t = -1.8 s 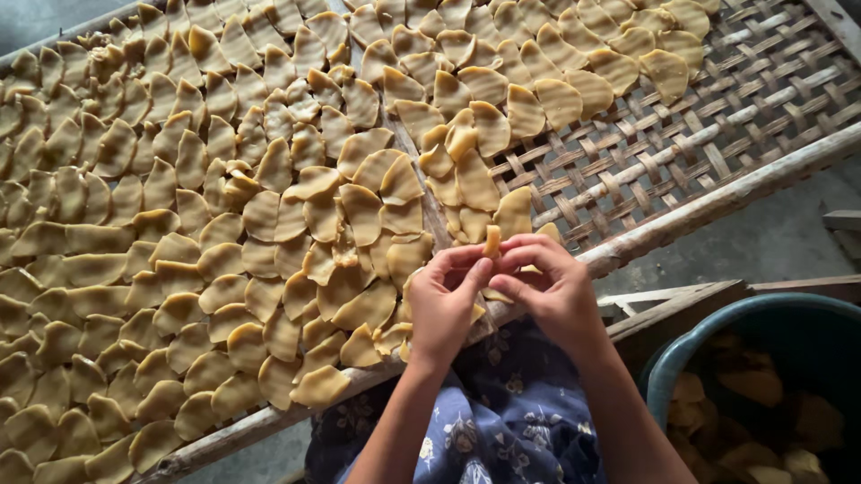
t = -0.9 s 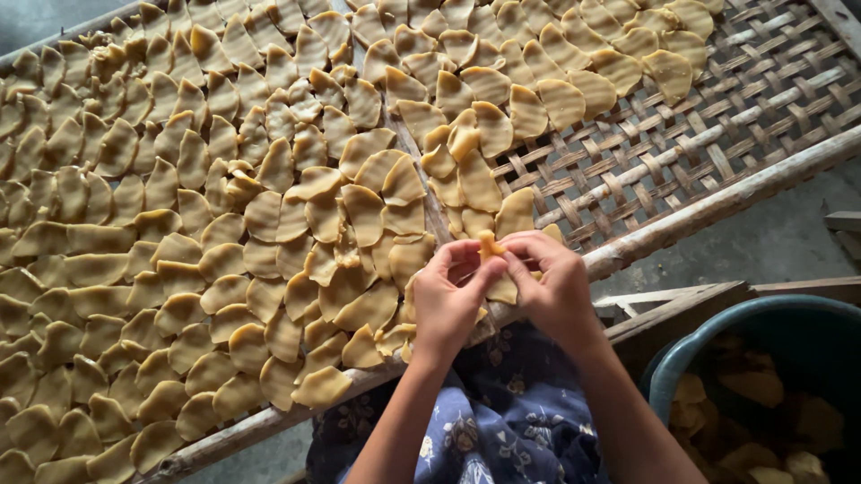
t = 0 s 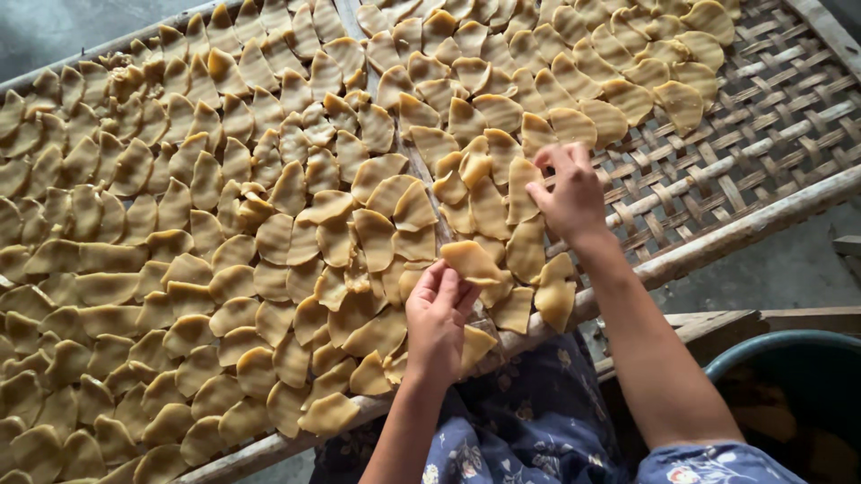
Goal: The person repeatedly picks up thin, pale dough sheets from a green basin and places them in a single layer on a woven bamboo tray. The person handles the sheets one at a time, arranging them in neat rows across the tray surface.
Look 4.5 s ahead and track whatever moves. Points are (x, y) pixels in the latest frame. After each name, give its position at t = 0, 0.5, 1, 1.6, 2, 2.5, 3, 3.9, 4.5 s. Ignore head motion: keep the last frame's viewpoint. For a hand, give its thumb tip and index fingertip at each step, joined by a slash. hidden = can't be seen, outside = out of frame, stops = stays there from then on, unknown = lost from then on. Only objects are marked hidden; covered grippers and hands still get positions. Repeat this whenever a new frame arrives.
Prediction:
small stack of dough sheets: (471, 262) (484, 263) (482, 261) (488, 276) (504, 279) (586, 265) (596, 240) stops
pale dough sheet: hidden hidden hidden (555, 256) (553, 235) (559, 226) stops
left hand: (449, 271)/(456, 261) (480, 274)/(483, 272) (488, 276)/(479, 269) (463, 278)/(458, 282) (476, 276)/(479, 282) (523, 269)/(557, 278) (669, 292)/(682, 288) (744, 371)/(760, 348) (754, 370)/(761, 354)
right hand: (530, 183)/(539, 161) (494, 278)/(492, 271) (502, 270)/(495, 263) (564, 257)/(571, 243) (559, 221)/(563, 203) (590, 256)/(586, 237) (761, 305)/(765, 284) (788, 368)/(785, 346) (736, 347)/(739, 326)

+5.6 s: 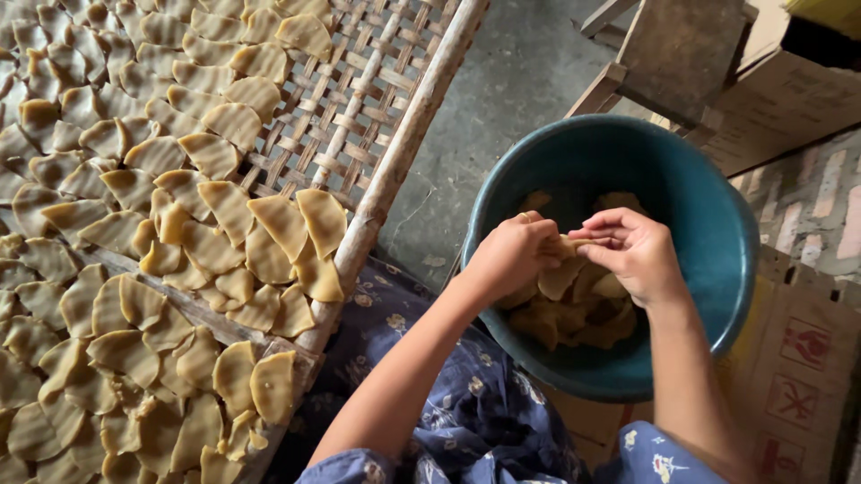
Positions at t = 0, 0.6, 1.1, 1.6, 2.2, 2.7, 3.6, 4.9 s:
thick stack of dough sheets: (565, 247) (607, 218) (388, 253) (311, 307) (238, 302) (254, 300) (325, 312) (269, 291)
pale dough sheet: hidden hidden hidden hidden hidden hidden (296, 204) (216, 213)
left hand: (555, 265)/(553, 241) (577, 273)/(549, 194) (364, 273)/(348, 218) (279, 334)/(300, 303) (252, 329)/(246, 309) (264, 331)/(256, 313) (306, 343)/(312, 293) (256, 298)/(241, 281)
right hand: (584, 246)/(586, 224) (650, 217)/(646, 197) (451, 252)/(414, 244) (326, 253)/(323, 239) (258, 358)/(251, 297) (288, 322)/(299, 300) (338, 169)/(330, 166) (336, 190)/(332, 180)

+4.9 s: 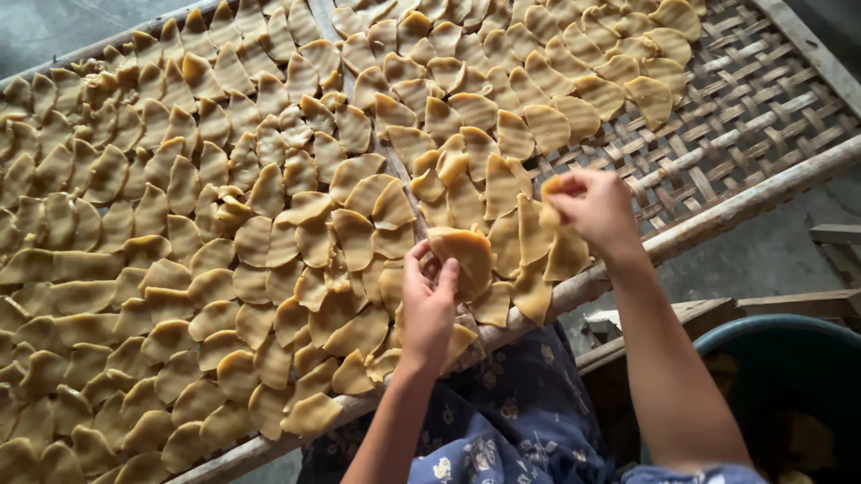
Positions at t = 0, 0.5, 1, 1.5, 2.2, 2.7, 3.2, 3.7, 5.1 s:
thick stack of dough sheets: (461, 261) (481, 248) (484, 232) (479, 232) (472, 232) (465, 251) (493, 261) (501, 246) (486, 252)
pale dough sheet: (552, 199) (547, 193) (540, 185) stops
pale dough sheet: hidden hidden hidden hidden hidden (565, 236) (567, 195) stops
left hand: (452, 262)/(441, 241) (469, 249)/(471, 234) (478, 251)/(477, 226) (477, 250)/(473, 224) (472, 245)/(466, 222) (454, 249)/(451, 239) (456, 247)/(466, 245) (493, 262)/(490, 239) (462, 252)/(466, 236)
right hand: (548, 199)/(546, 188) (519, 206)/(525, 187) (491, 251)/(507, 235) (496, 249)/(503, 234) (487, 249)/(502, 243) (575, 211)/(572, 207) (569, 197)/(563, 182) (501, 274)/(524, 252) (542, 250)/(545, 235)

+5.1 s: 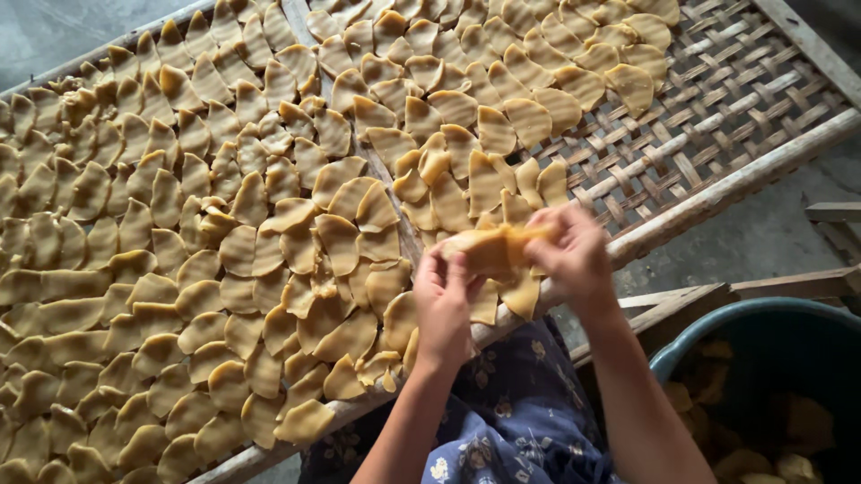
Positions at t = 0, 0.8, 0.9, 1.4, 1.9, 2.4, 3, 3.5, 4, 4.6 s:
thick stack of dough sheets: (479, 251) (474, 243) (481, 243) (499, 254) (500, 248) (507, 259) (455, 250) (501, 259) (547, 260) (547, 266)
pale dough sheet: (533, 242) (532, 159) stops
left hand: (456, 253)/(459, 237) (459, 252)/(464, 233) (470, 253)/(479, 232) (492, 273)/(486, 243) (499, 267)/(486, 239) (497, 267)/(497, 245) (414, 250)/(432, 242) (470, 262)/(480, 243) (538, 276)/(537, 249) (551, 287)/(541, 256)
right hand: (534, 246)/(537, 232) (552, 173)/(548, 143) (509, 235)/(514, 221) (499, 281)/(519, 263) (515, 264)/(513, 255) (549, 257)/(537, 259) (594, 220)/(609, 200) (635, 245)/(643, 218) (560, 291)/(573, 273) (565, 277)/(568, 275)

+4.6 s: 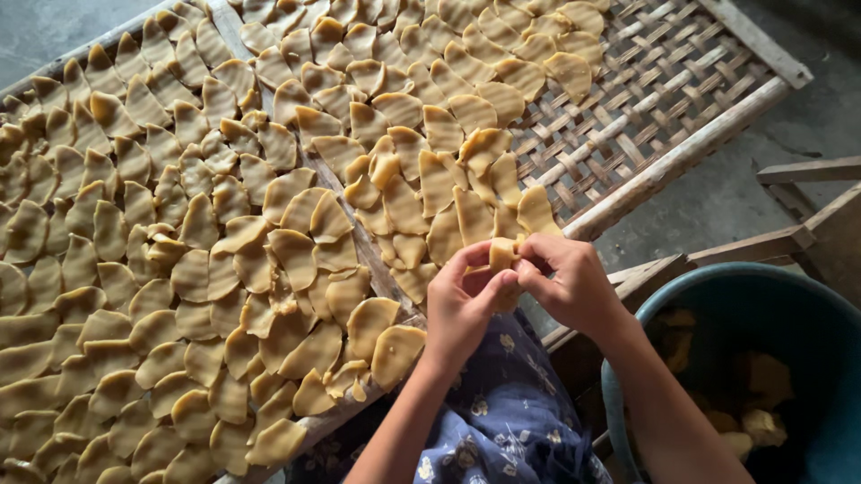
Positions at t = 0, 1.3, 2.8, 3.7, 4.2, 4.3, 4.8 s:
thick stack of dough sheets: (503, 255) (490, 207) (443, 182) (508, 202) (516, 202) stops
left hand: (508, 275)/(497, 246) (469, 202)/(474, 197) (405, 183)/(418, 178) (499, 212)/(499, 200) (508, 209)/(507, 200) (508, 210)/(508, 201) (491, 204)/(502, 203)
right hand: (521, 264)/(524, 262) (508, 194)/(522, 180) (522, 130)/(549, 97) (508, 221)/(514, 212) (520, 216)/(518, 208) (528, 211)/(526, 201) (541, 198)/(531, 198)

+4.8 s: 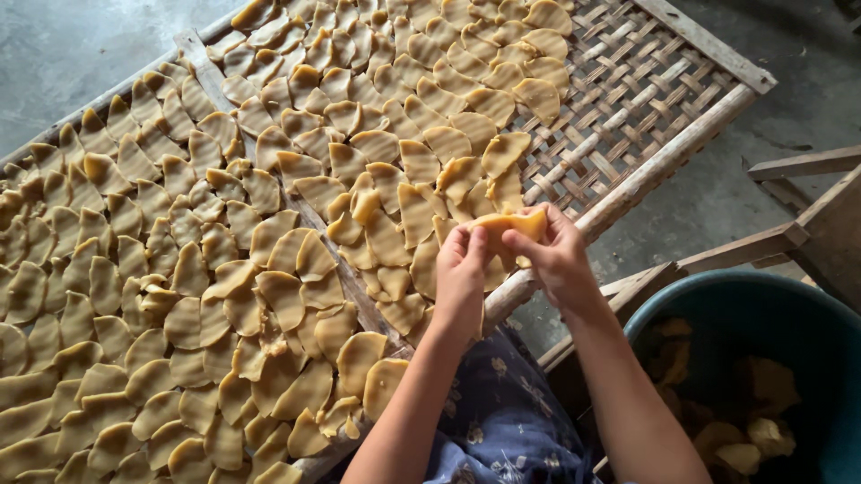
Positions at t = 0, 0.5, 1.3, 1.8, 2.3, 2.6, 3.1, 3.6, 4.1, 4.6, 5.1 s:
thick stack of dough sheets: (503, 231) (458, 208) (519, 261) (494, 264) (509, 260) (529, 251) (523, 239) (518, 230) (569, 154) (582, 175) (582, 175)
pale dough sheet: hidden (529, 160) (535, 179) stops
pale dough sheet: hidden hidden hidden (563, 226) (544, 219) (542, 218) (542, 218) (542, 218) (542, 218) hidden hidden
pale dough sheet: hidden hidden hidden hidden hidden hidden (567, 227) (564, 195) (584, 214) stops
left hand: (477, 229)/(489, 227) (426, 238)/(445, 230) (504, 255)/(499, 240) (469, 249)/(476, 244) (483, 245)/(486, 237) (506, 241)/(507, 236) (480, 226)/(490, 223) (480, 219)/(482, 212) (524, 205)/(508, 184) (533, 283)/(544, 221) (523, 305)/(545, 260)
right hand: (526, 220)/(517, 220) (521, 161)/(546, 137) (520, 243)/(514, 234) (560, 226)/(569, 214) (546, 209)/(549, 190) (520, 246)/(513, 244) (598, 219)/(557, 214) (552, 198)/(571, 158) (551, 167)/(565, 138) (613, 165)/(606, 168) (631, 210)/(617, 206)

